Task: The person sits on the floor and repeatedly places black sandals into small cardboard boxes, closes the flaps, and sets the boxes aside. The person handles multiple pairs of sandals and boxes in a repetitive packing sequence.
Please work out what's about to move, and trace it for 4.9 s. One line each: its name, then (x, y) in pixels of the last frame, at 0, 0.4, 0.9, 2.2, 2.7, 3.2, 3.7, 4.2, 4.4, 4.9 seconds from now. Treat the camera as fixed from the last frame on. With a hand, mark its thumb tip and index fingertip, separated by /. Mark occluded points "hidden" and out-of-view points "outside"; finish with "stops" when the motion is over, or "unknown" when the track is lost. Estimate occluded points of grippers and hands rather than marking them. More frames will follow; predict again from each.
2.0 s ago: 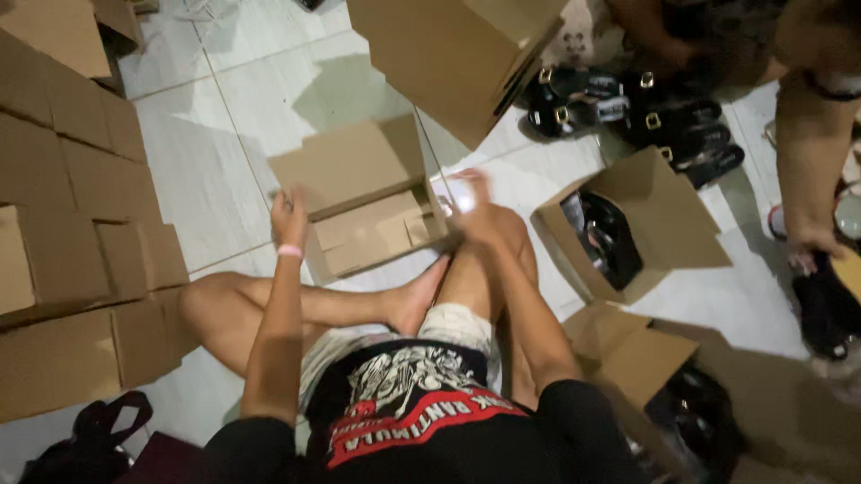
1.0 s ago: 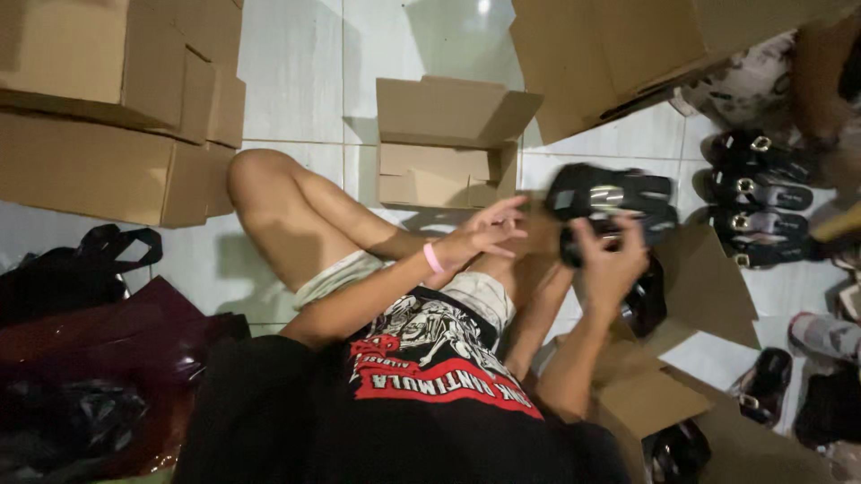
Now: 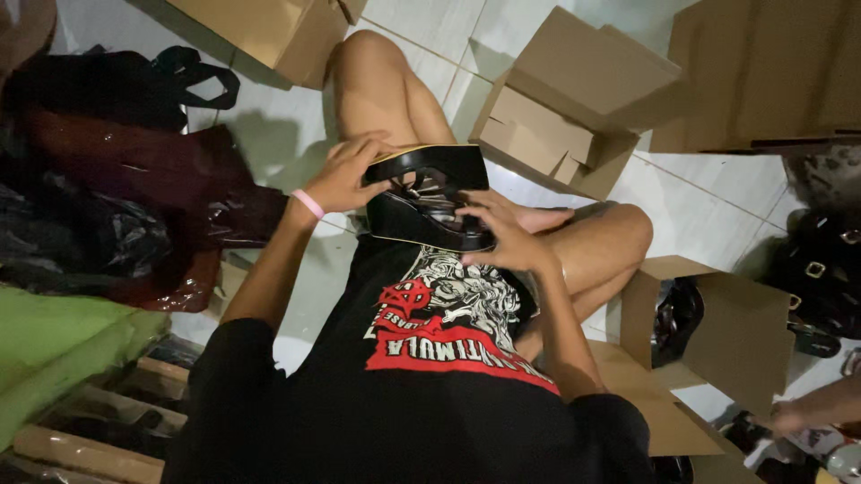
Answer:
cardboard shoe box: (565, 114) (565, 114) (565, 114) (565, 114) (565, 114) (565, 114) (565, 114) (565, 114) (565, 114) (545, 111)
pair of black sandals: (428, 198) (440, 193) (448, 195) (577, 119) (571, 125) (559, 122) (555, 133) (548, 122) (552, 119) (537, 125)
left hand: (388, 187)/(390, 147) (403, 254)/(411, 153) (395, 247)/(426, 168) (494, 141)/(576, 93) (490, 121)/(542, 82) (513, 100)/(534, 76) (477, 125)/(521, 85) (488, 96)/(518, 76) (485, 98)/(511, 86) (482, 104)/(498, 78)
right hand: (465, 254)/(461, 217) (463, 241)/(463, 209) (467, 247)/(456, 158) (549, 180)/(600, 98) (588, 157)/(634, 125) (551, 180)/(592, 129) (564, 177)/(577, 150) (544, 167)/(556, 139) (534, 176)/(541, 149) (516, 178)/(527, 166)

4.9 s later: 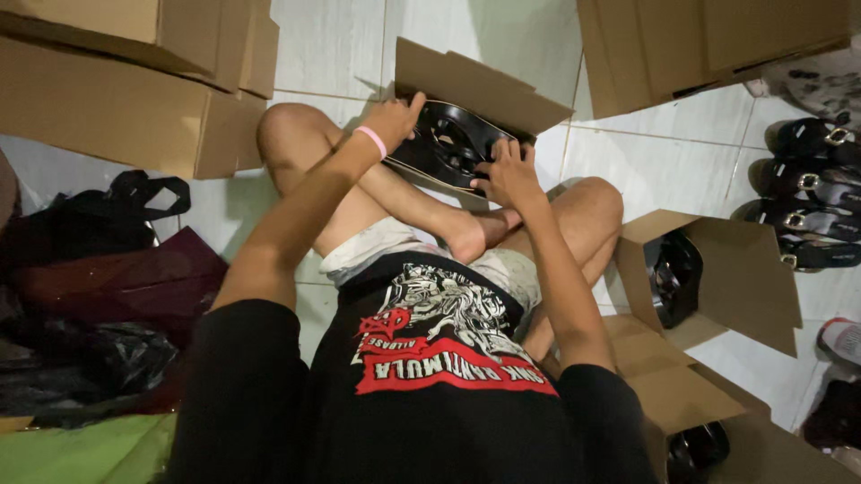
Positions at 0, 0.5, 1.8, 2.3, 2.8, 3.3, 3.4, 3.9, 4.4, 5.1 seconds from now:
cardboard shoe box: (464, 124) (467, 125) (670, 463) outside outside stops
pair of black sandals: (453, 145) (458, 144) (643, 430) outside outside stops
cardboard shoe box: hidden hidden hidden hidden hidden (799, 14) outside outside outside (385, 19)
cardboard shoe box: hidden hidden hidden hidden hidden hidden hidden outside (565, 60) (497, 150)
left hand: (416, 127)/(423, 98) (417, 122)/(442, 101) (527, 392)/(603, 319) (636, 471)/(728, 453) (595, 145)/(624, 100) outside outside (399, 23)/(416, 22) (390, 41)/(397, 32) (487, 171)/(483, 143)
right hand: (472, 185)/(479, 169) (476, 181)/(482, 166) outside outside outside (656, 70)/(688, 69) (652, 61)/(710, 56) outside (561, 127)/(552, 105) (794, 154)/(844, 148)

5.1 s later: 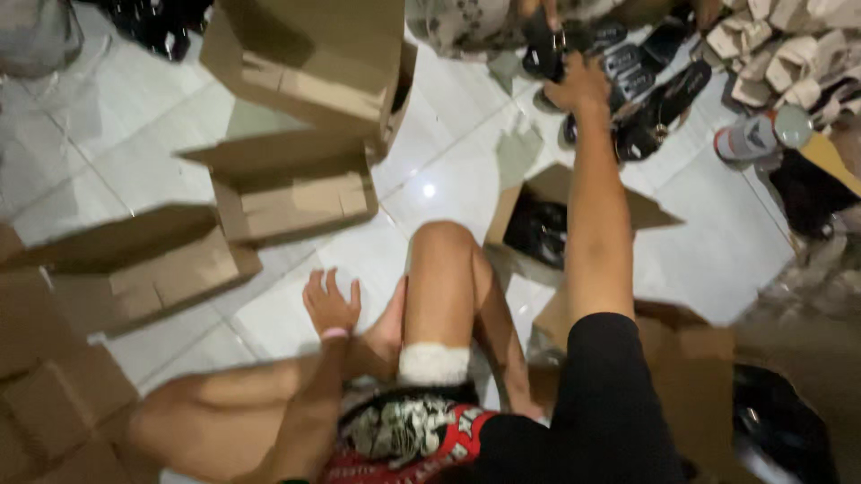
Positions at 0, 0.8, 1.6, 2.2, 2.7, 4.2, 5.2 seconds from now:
pair of black sandals: (579, 65) (467, 99) (340, 386) (425, 367) (434, 378) (322, 297) (321, 289)
left hand: (357, 281)/(333, 267) (355, 279)/(332, 265) (330, 327)/(337, 304) (389, 341)/(397, 296) (417, 395)/(420, 321) (339, 327)/(299, 258) (297, 290)/(294, 266)
right hand: (537, 84)/(563, 50) (474, 93)/(478, 86) (361, 377)/(366, 343) (483, 374)/(482, 365) (484, 413)/(467, 376) (390, 287)/(334, 239) (371, 255)/(343, 255)

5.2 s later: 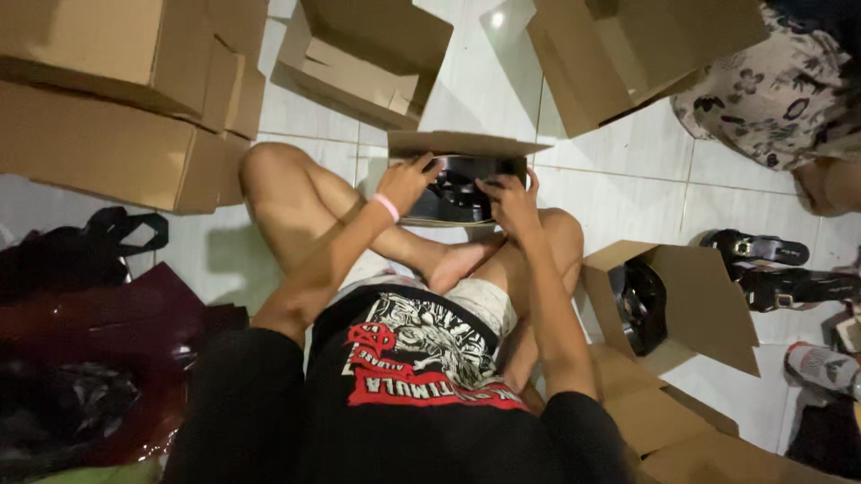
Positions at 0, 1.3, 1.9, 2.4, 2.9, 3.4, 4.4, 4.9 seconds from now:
cardboard shoe box: (361, 60) (361, 60) (361, 60) (361, 60) (361, 60) (361, 60) (368, 50) (476, 154)
cardboard shoe box: (460, 175) (457, 158) (443, 171) (453, 166) (450, 163) (402, 180) hidden hidden
pair of black sandals: (460, 188) (455, 171) (445, 170) hidden hidden hidden hidden hidden
left hand: (423, 174)/(438, 155) (414, 191)/(403, 135) (414, 189)/(388, 131) (424, 201)/(432, 190) (422, 193)/(437, 186) (430, 218)/(367, 192) (191, 214)/(147, 204) (430, 252)/(432, 241)
right hand: (492, 199)/(474, 181) (482, 202)/(506, 167) (438, 149)/(433, 108) (472, 214)/(455, 187) (488, 221)/(466, 189) (444, 219)/(461, 158) (420, 124)/(412, 94) (671, 217)/(687, 207)

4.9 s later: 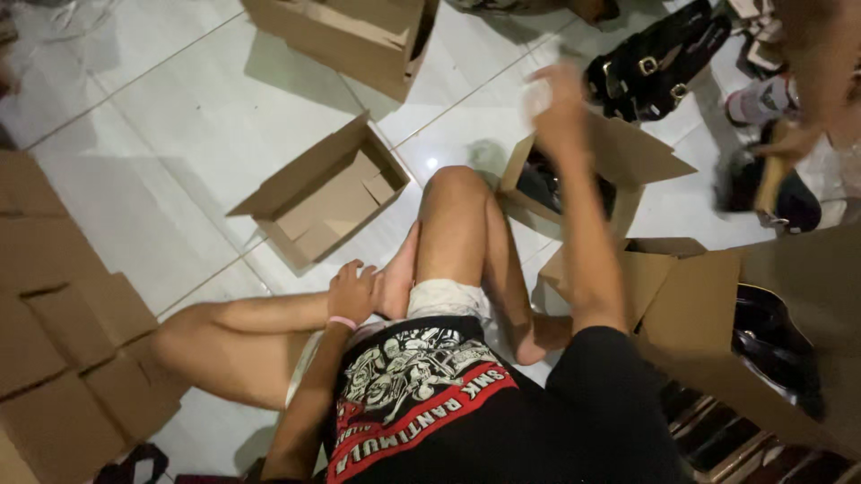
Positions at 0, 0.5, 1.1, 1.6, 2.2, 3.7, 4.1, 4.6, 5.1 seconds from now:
pair of black sandals: (646, 65) (646, 65) (611, 50) (581, 39) (413, 161) (314, 370) (313, 359) (307, 372) (317, 237)
left hand: (378, 280)/(372, 268) (363, 274)/(356, 259) (335, 273)/(320, 257) (343, 289)/(336, 275) (399, 224)/(382, 191) (305, 399)/(274, 366) (363, 397)/(273, 368) (353, 408)/(274, 383) (330, 285)/(298, 225)
right hand: (524, 97)/(528, 79) (616, 87)/(654, 53) (622, 50)/(628, 22) (544, 44)/(571, 37) (449, 187)/(449, 164) (379, 339)/(354, 335) (380, 325)/(312, 329) (364, 331)/(289, 340) (382, 231)/(330, 196)

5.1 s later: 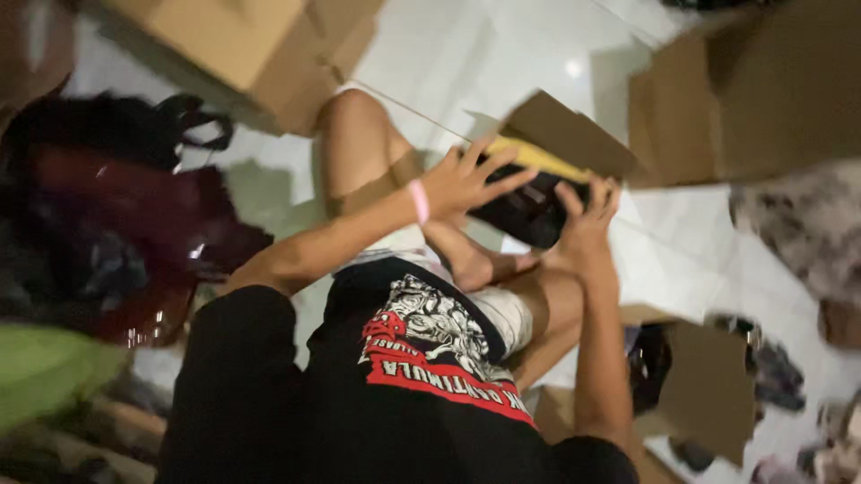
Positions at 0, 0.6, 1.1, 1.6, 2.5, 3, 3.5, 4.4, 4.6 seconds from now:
cardboard shoe box: (558, 155) (558, 155) (558, 155) (554, 166) (508, 147) (500, 159) stops
pair of black sandals: (531, 195) (547, 180) (549, 178) (538, 181) (497, 165) (501, 166) hidden hidden hidden
left hand: (462, 219)/(527, 172) (498, 195)/(561, 141) (521, 158)/(549, 128) (496, 155)/(511, 122) (457, 172)/(457, 102) (452, 168)/(452, 119) (450, 172)/(442, 110) (460, 184)/(478, 184) (460, 178)/(472, 173)
right hand: (531, 240)/(557, 185) (540, 228)/(576, 170) (574, 191)/(591, 171) (588, 199)/(607, 185) (527, 200)/(555, 159) (517, 125)/(555, 73) (501, 187)/(494, 155) (513, 224)/(501, 191) (500, 225)/(499, 183)

